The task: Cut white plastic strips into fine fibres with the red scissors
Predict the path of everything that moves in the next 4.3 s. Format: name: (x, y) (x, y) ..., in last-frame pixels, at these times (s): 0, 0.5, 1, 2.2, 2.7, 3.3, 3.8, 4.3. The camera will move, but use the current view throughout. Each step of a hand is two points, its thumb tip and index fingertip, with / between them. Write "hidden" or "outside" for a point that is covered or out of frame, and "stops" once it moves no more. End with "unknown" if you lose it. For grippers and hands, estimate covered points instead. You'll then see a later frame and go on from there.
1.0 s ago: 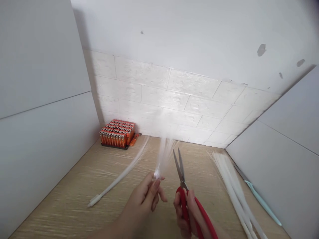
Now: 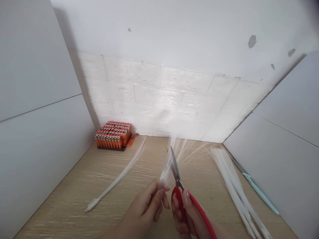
red-handled scissors: (180, 189) (183, 188) hidden (187, 187) (183, 186) (188, 183) (182, 188) (179, 189)
bundle of white plastic strips: (167, 171) (160, 167) (162, 165) (162, 165) (167, 166) (161, 164) (164, 166) (164, 170)
left hand: (167, 189)/(168, 197) (160, 181)/(161, 197) (161, 183)/(162, 196) (161, 183)/(161, 195) (163, 189)/(166, 188) (159, 181)/(159, 194) (163, 184)/(164, 183) (164, 188)/(165, 193)
right hand: (180, 192)/(171, 215) (176, 187)/(170, 202) unknown

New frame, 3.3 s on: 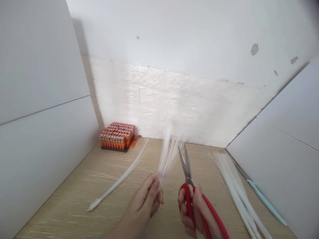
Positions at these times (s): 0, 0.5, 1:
red-handled scissors: (190, 187) (184, 191) (181, 193)
bundle of white plastic strips: (163, 166) (166, 168) (167, 172)
left hand: (162, 182)/(162, 196) (166, 185)/(167, 185) (167, 190)/(167, 195)
right hand: (181, 185)/(175, 201) (177, 189)/(172, 207) (175, 192)/(170, 212)

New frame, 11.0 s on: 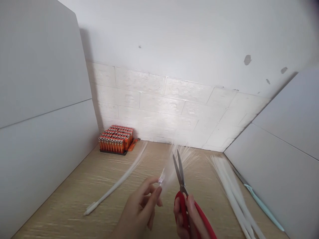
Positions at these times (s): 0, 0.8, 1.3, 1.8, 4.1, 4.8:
red-handled scissors: (184, 194) (190, 189) (197, 187) (205, 185) hidden (226, 164)
bundle of white plastic strips: (165, 173) (169, 181) (167, 171) (184, 185) hidden hidden
bundle of white plastic strips: (121, 181) (121, 181) (121, 181) (121, 181) (124, 179) (135, 188)
left hand: (164, 187)/(161, 185) (158, 185)/(163, 192) (163, 186)/(162, 181) (174, 205)/(177, 198) (124, 180)/(117, 181) (138, 184)/(130, 184)
right hand: (178, 195)/(171, 208) (181, 187)/(174, 198) unknown

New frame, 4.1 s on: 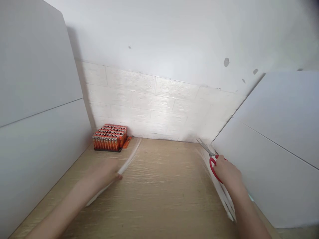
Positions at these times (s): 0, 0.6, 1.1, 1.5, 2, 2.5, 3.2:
red-handled scissors: hidden (210, 154) (180, 169) (180, 168) (190, 166) (181, 176) (168, 188)
bundle of white plastic strips: (120, 173) (130, 178) (146, 177) (154, 185) (164, 184) (152, 169) (145, 158)
left hand: (120, 175)/(112, 176) (133, 176)/(126, 178) (154, 173)/(146, 174) (161, 185)/(153, 184) (165, 197)/(163, 200) (159, 180)/(156, 182) (148, 165)/(150, 170)

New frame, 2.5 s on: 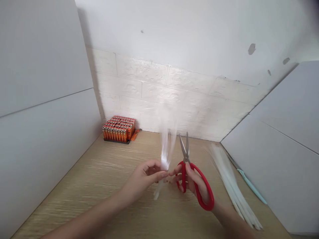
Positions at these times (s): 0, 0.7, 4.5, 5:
red-handled scissors: (191, 170) (177, 181) hidden hidden
bundle of white plastic strips: (164, 161) (158, 151) (164, 153) (172, 160)
left hand: (169, 173)/(166, 175) (158, 158)/(159, 162) (164, 166)/(164, 171) (169, 175)/(170, 180)

